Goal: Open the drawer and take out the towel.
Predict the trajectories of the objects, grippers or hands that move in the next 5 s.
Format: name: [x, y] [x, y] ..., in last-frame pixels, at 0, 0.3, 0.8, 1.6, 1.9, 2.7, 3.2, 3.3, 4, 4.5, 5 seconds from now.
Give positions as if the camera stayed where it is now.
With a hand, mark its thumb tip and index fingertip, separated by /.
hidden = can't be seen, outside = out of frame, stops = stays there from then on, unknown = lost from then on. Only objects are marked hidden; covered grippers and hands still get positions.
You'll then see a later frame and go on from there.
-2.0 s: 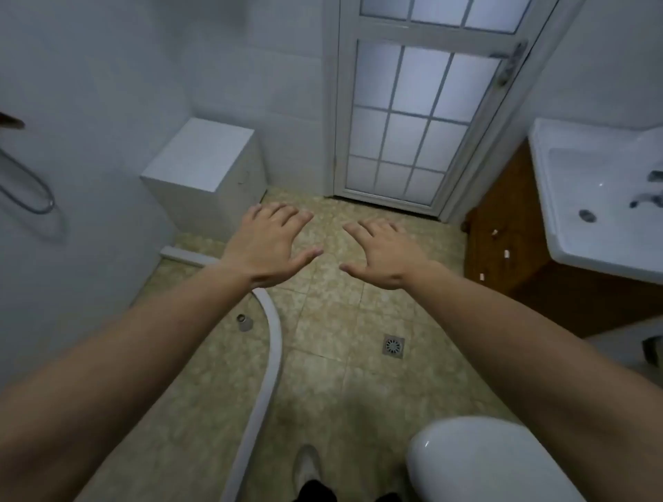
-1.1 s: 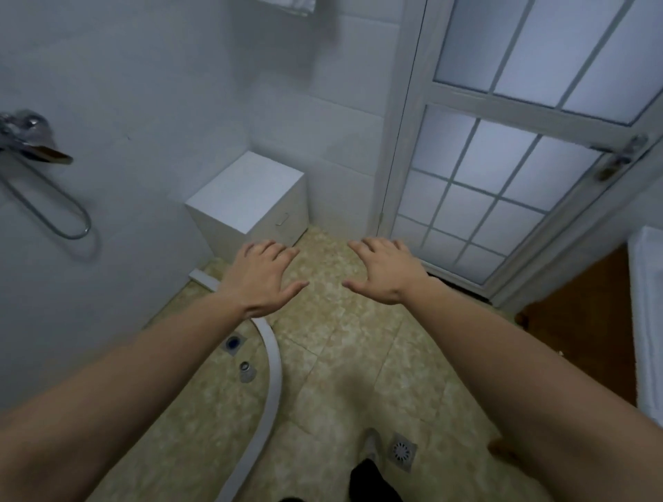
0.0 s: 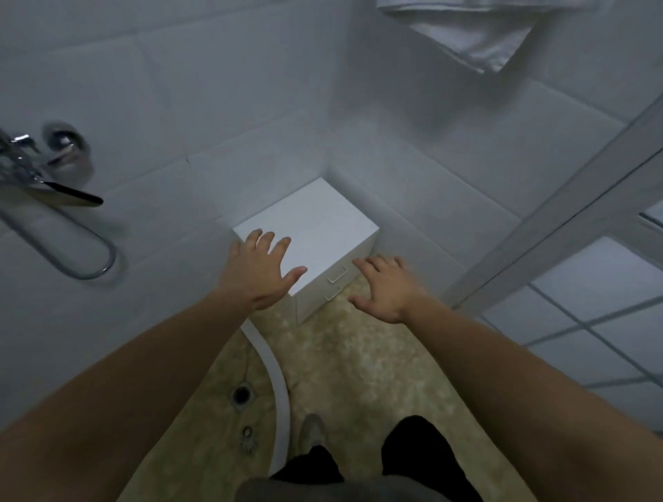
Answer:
white cabinet drawer: [337, 272] [337, 272] [337, 272] [337, 272] [338, 268] [347, 277] [361, 267] stops
white hand towel: hidden hidden hidden hidden hidden [345, 271] [345, 271] [345, 271] [343, 282] [346, 286] [349, 283]
crumpled white cloth: hidden hidden hidden hidden hidden [360, 259] [360, 259] [360, 259] [371, 261] [371, 267] [361, 282]
left hand: [302, 263]/[284, 237] [303, 253]/[287, 231] [316, 245]/[295, 230] [336, 253]/[319, 241] [324, 257]/[310, 244] [321, 255]/[310, 242] [319, 254]/[310, 242] [318, 254]/[309, 242] [336, 280]/[332, 267] [356, 297]/[335, 274] [353, 292]/[340, 276]
right hand: [350, 294]/[357, 257] [350, 271]/[356, 238] [344, 268]/[341, 243] [346, 284]/[340, 269] [333, 289]/[330, 274] [343, 308]/[343, 291] [360, 310]/[354, 301] [360, 298]/[353, 290] [351, 292]/[343, 270] [353, 296]/[343, 277] [358, 281]/[353, 277]

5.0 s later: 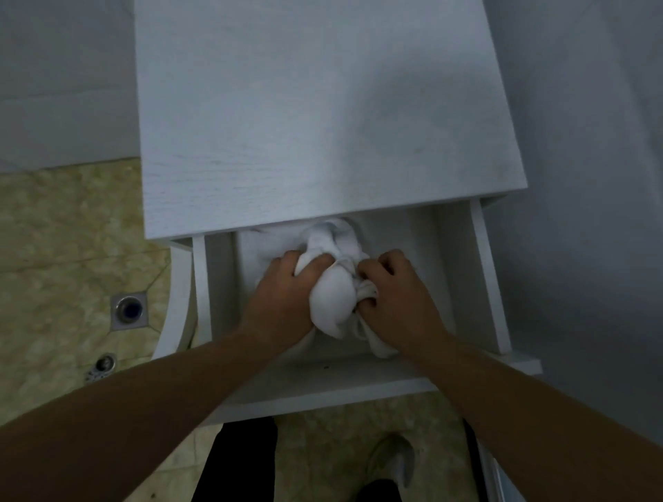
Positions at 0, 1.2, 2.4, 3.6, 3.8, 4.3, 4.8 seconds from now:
white cabinet drawer: [352, 362] [352, 362] [350, 329] [342, 273] [337, 246] [332, 237] [332, 237]
white hand towel: [331, 288] [300, 119] [300, 119] [300, 119] [300, 119] [295, 110] [294, 94]
crumpled white cloth: [365, 305] [372, 124] [372, 124] [372, 124] [372, 124] [372, 124] [330, 82]
left hand: [329, 312]/[325, 256] [267, 255]/[266, 171] [299, 190]/[285, 139] [296, 190]/[286, 138] [296, 189]/[286, 137] [259, 139]/[256, 126] [289, 92]/[262, 34]
right hand: [360, 294]/[359, 275] [325, 359]/[337, 282] [346, 375]/[346, 313] [339, 296]/[341, 215] [334, 258]/[341, 174] [334, 196]/[348, 114] [295, 172]/[329, 65]

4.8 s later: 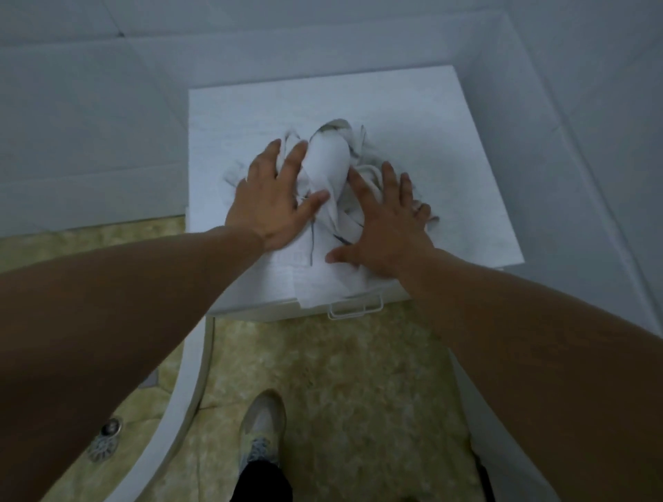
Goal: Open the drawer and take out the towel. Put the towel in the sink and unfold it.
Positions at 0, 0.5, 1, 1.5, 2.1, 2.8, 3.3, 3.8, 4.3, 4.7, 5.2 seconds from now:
white hand towel: [326, 191] [332, 181] [536, 161] hidden hidden hidden hidden hidden hidden hidden hidden
left hand: [322, 190]/[299, 143] [328, 172]/[309, 140] [522, 148]/[479, 83] unknown
right hand: [325, 251]/[354, 167] [344, 209]/[349, 155] [530, 258]/[561, 134] unknown

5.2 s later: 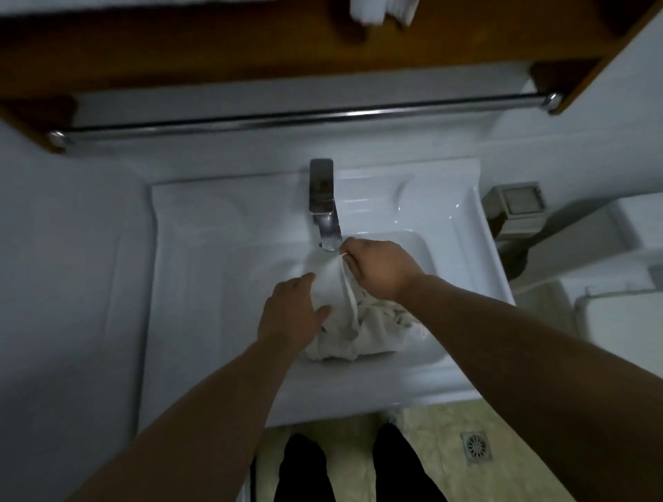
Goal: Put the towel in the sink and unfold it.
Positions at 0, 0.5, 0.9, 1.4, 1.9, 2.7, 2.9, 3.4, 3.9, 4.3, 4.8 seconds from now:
white hand towel: [337, 300] [356, 269] [347, 264] [325, 225] [266, 151] [256, 184] [253, 159] [253, 65] [283, 194] [279, 281] [279, 266]
left hand: [331, 304]/[310, 273] [375, 205]/[329, 182] [300, 102]/[305, 129] outside unknown
right hand: [346, 253]/[348, 254] [328, 134]/[335, 143] outside/[343, 0] unknown

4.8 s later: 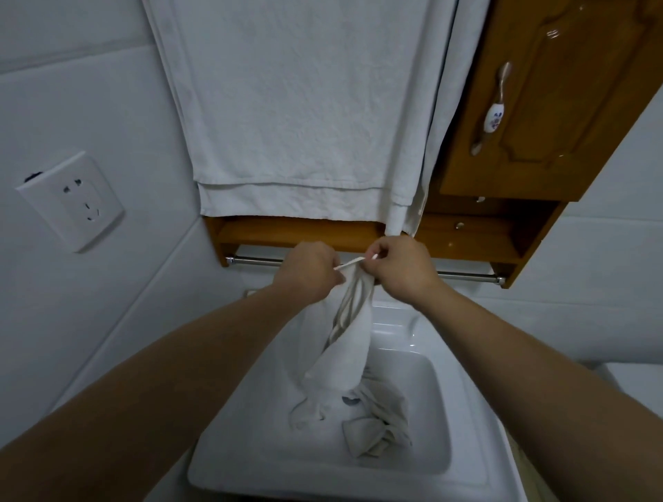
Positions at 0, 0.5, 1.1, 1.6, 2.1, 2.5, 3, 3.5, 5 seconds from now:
white hand towel: [340, 331] [355, 309] [352, 326] [340, 352] [312, 355] [330, 347] [335, 343] [361, 338] [351, 332]
left hand: [345, 273]/[336, 274] [323, 290]/[311, 288] [322, 302]/[312, 313] [315, 284]/[293, 301] [330, 265]/[334, 284] [320, 269]/[328, 286] [339, 256]/[335, 268] [362, 273]/[360, 273] [361, 262]/[375, 262]
right hand: [365, 260]/[364, 264] [421, 236]/[421, 243] [455, 252]/[453, 259] [417, 289]/[415, 281] [348, 294]/[341, 290] [337, 301]/[324, 290] [370, 272]/[363, 266] [376, 277]/[358, 269] [369, 257]/[366, 257]

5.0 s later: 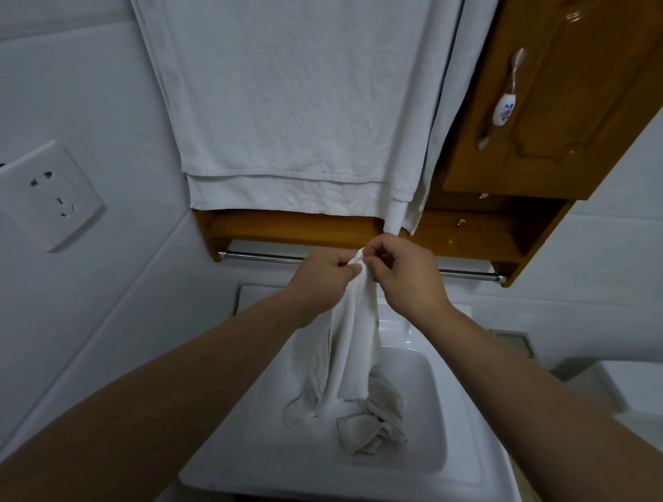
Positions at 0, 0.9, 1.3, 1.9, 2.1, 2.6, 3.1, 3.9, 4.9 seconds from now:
white hand towel: [347, 336] [344, 344] [348, 350] [344, 342] [339, 342] [348, 352] [348, 353] [363, 321] [355, 296]
left hand: [359, 262]/[373, 263] [348, 260]/[361, 267] [353, 264]/[365, 265] [346, 256]/[355, 258] [273, 242]/[278, 248] [266, 243]/[270, 246] [358, 245]/[369, 250] [373, 246]/[377, 241] [314, 197]/[322, 192]
right hand: [367, 257]/[364, 257] [355, 270]/[359, 270] [360, 269]/[366, 269] [357, 264]/[358, 263] [404, 255]/[406, 253] [442, 267]/[435, 256] [365, 260]/[365, 256] [376, 237]/[379, 237] [385, 301]/[384, 306]

